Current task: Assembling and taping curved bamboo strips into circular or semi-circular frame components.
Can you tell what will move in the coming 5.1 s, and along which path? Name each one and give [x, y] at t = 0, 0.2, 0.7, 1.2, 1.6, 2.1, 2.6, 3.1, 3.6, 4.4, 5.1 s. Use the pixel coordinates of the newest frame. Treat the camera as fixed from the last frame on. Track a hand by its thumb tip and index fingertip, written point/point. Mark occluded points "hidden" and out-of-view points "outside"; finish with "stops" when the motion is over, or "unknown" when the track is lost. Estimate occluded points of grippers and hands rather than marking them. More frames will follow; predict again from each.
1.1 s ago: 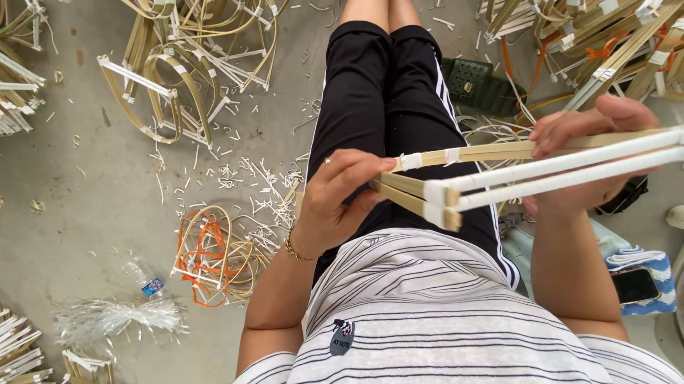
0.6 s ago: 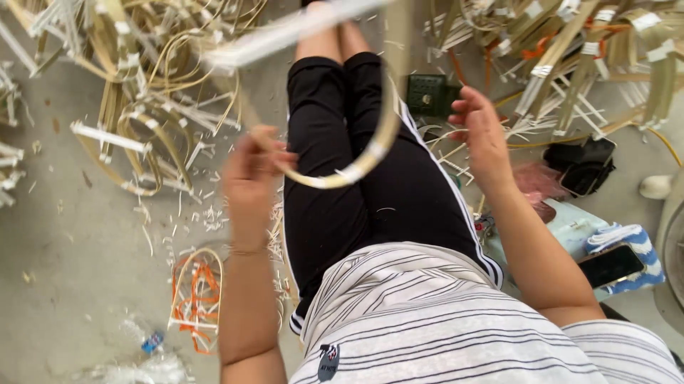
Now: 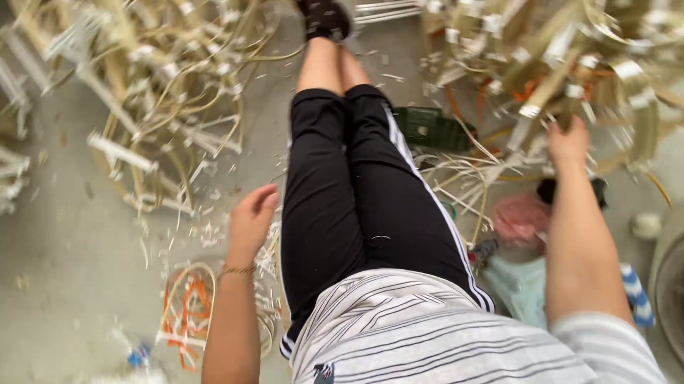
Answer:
U-shaped bamboo frame with white crossbars: hidden [561, 139] [517, 169] [359, 187] [353, 184] [352, 206] [334, 195] [363, 202] [385, 213] [329, 227] [257, 234]
bundle of bamboo frames with orange strap: [582, 80] [535, 85] [532, 116] [515, 138] stops
left hand: [273, 195]/[273, 186] [295, 196]/[295, 187] [335, 186]/[339, 179] [300, 195]/[304, 181] [301, 188]/[301, 171] [331, 201]/[334, 184] [336, 205]/[342, 191] [282, 195]/[264, 175] [330, 251]/[310, 207] [373, 166]/[384, 151] [293, 171]/[306, 175]
right hand: [561, 120]/[574, 112] [590, 109]/[586, 107] [523, 146]/[524, 149] [409, 248]/[385, 241] [404, 239]/[402, 202] [400, 259]/[403, 232] [391, 266]/[394, 236] [416, 227]/[402, 203] [424, 202]/[407, 188] [387, 199]/[375, 191] [461, 228]/[465, 228]

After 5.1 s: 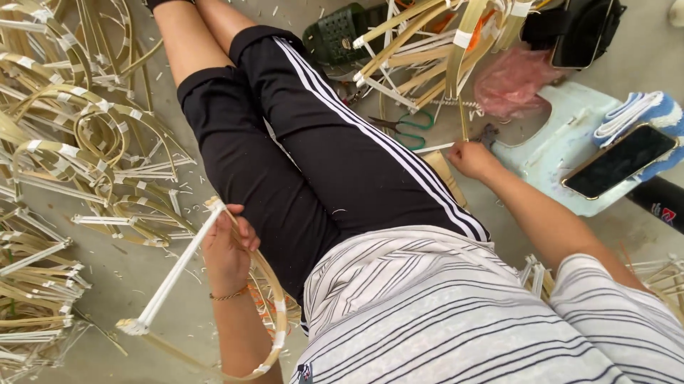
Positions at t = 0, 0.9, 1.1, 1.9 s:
U-shaped bamboo frame with white crossbars: [214, 299] [248, 308] [253, 303] [237, 307]
left hand: [222, 214]/[239, 210] [252, 228]/[270, 224] [253, 227]/[270, 223] [220, 237]/[224, 222]
right hand: [446, 155]/[452, 152] [357, 99]/[357, 91] [356, 92]/[356, 86] [332, 13]/[341, 24]

